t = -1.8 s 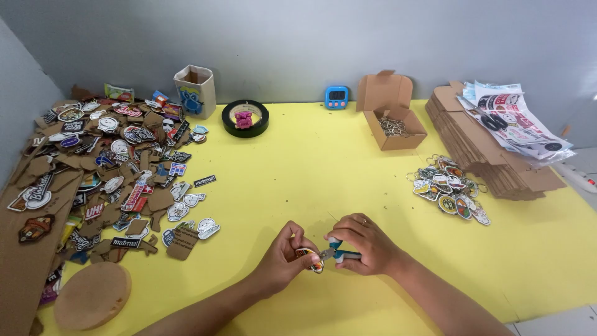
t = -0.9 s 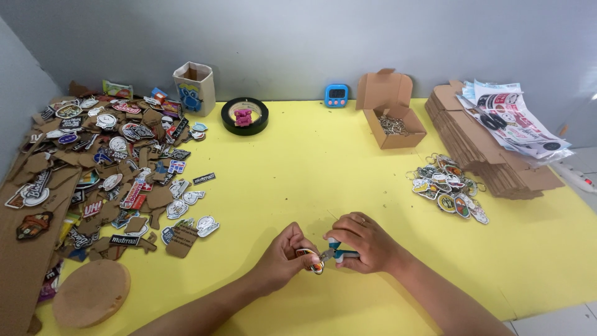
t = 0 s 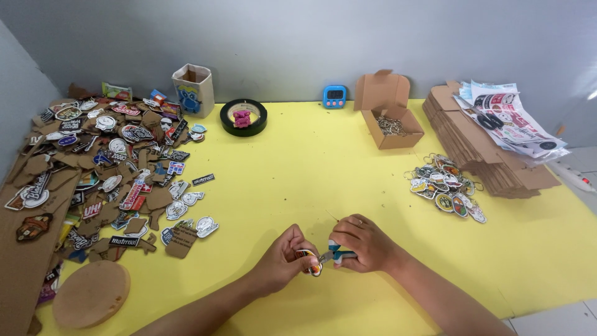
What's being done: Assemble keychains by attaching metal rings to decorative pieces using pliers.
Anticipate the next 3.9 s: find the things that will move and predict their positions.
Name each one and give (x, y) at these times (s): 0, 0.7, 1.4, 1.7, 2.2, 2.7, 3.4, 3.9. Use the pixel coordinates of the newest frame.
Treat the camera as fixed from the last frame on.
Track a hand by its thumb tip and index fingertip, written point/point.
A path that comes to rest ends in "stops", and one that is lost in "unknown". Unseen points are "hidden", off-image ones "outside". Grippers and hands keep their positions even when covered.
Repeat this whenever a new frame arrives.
teal-handled pliers: (336, 254) (356, 198) (363, 201) stops
orange burger keychain: (312, 262) (311, 258) (298, 239) (302, 244) (337, 234) (438, 196) stops
left hand: (318, 259)/(295, 250) (314, 251)/(293, 245) (306, 236)/(302, 225) (304, 234)/(302, 236) (312, 251)/(305, 253) (313, 260)/(311, 257) (184, 172)/(185, 159) (123, 210)/(107, 198)
right hand: (334, 266)/(332, 241) (356, 206)/(357, 186) (308, 247)/(304, 247) (317, 254)/(324, 252) (349, 205)/(349, 205) (439, 173)/(439, 172) (395, 189)/(388, 187) (394, 191)/(388, 187)

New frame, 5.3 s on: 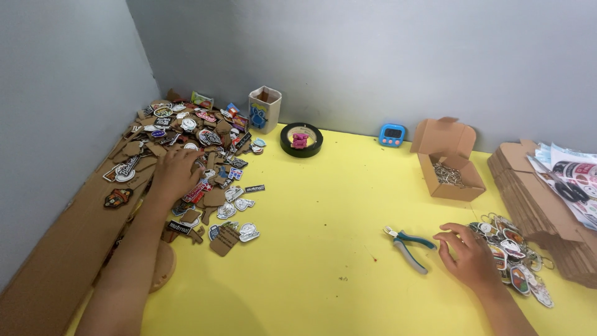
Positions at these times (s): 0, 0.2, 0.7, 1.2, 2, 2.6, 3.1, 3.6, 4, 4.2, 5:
blue and red logo charm: hidden hidden hidden hidden (222, 169) (263, 223) (255, 217) (336, 254) (349, 257) (349, 259) (344, 247)
left hand: (201, 168)/(201, 151) (214, 165)/(212, 150) (208, 144)/(203, 129) (208, 140)/(206, 130) (214, 172)/(211, 171) (256, 224)/(256, 222) (243, 223)/(244, 220) (330, 258)/(319, 258) (345, 263)/(338, 253) (344, 265)/(343, 247) (339, 253)/(340, 243)
right hand: (444, 242)/(438, 238) (446, 242)/(439, 238) (447, 243)/(442, 239) (448, 243)/(442, 238) (442, 238)/(436, 232) (442, 241)/(436, 236) (439, 240)/(437, 236) (378, 254)/(376, 246) (352, 250)/(356, 259) (353, 251)/(357, 261) (386, 247)/(370, 251)

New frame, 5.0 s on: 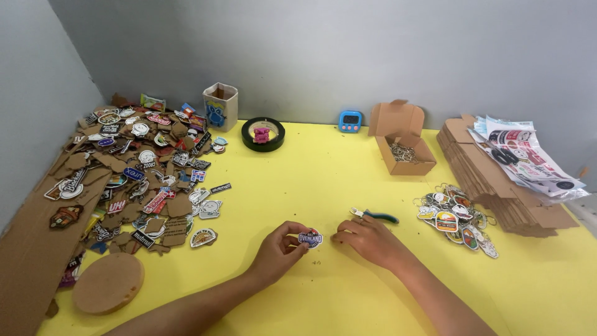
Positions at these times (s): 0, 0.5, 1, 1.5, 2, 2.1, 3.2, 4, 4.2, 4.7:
thin metal pin: (332, 240) (335, 232) (322, 242) (319, 244) (319, 243) (319, 243) (316, 243) hidden hidden hidden
left hand: (307, 245)/(307, 236) (308, 242)/(298, 235) (310, 241)/(304, 246) (312, 247)/(304, 252) (314, 246)/(308, 250) (314, 245)/(308, 249) (310, 247)/(307, 252) (313, 244)/(309, 250) (312, 240)/(308, 245) (313, 241)/(315, 244)
right hand: (351, 232)/(337, 238) (345, 231)/(339, 230) (328, 250)/(331, 251) (324, 247)/(330, 252) (324, 246)/(332, 254) (324, 247)/(333, 254) (320, 247)/(328, 256) (316, 244)/(322, 249) (317, 241)/(320, 227) (320, 237)/(320, 240)

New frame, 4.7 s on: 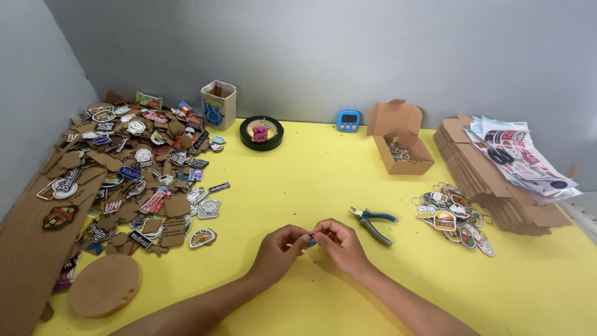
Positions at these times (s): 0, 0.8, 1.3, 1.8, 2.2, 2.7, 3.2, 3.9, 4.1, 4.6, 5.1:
right hand: (314, 233)/(314, 236) (316, 245)/(316, 242) (310, 246)/(312, 247) (312, 242)/(313, 242) (314, 243)/(316, 245) (313, 243)/(317, 245) (314, 241)/(319, 246) (315, 238)/(317, 241) (316, 242)/(318, 243) (313, 240)/(313, 243) (316, 237)/(318, 239)

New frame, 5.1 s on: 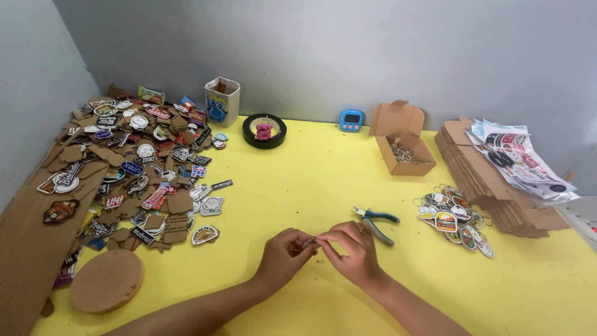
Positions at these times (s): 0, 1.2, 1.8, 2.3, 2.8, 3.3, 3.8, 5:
left hand: (315, 247)/(315, 247) (316, 244)/(313, 245) (315, 244)/(313, 244) (316, 247)/(314, 246) (316, 246)/(315, 244) (315, 245)/(313, 245) (316, 248)/(313, 251) (309, 237)/(305, 230)

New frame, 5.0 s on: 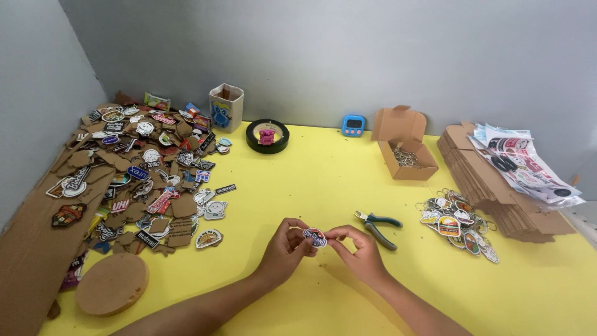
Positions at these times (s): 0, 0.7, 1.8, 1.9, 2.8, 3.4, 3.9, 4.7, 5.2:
left hand: (311, 239)/(307, 232) (312, 244)/(307, 246) (312, 242)/(307, 245) (305, 234)/(301, 238) (312, 240)/(319, 235) (317, 246)/(323, 239) (316, 247)/(322, 240) stops
right hand: (329, 241)/(325, 236) (330, 239)/(334, 240) (324, 246)/(326, 248) (331, 244)/(330, 245) (332, 244)/(334, 244) (332, 244)/(333, 244) (333, 241)/(335, 242) (328, 238)/(331, 240) (325, 243)/(329, 243)

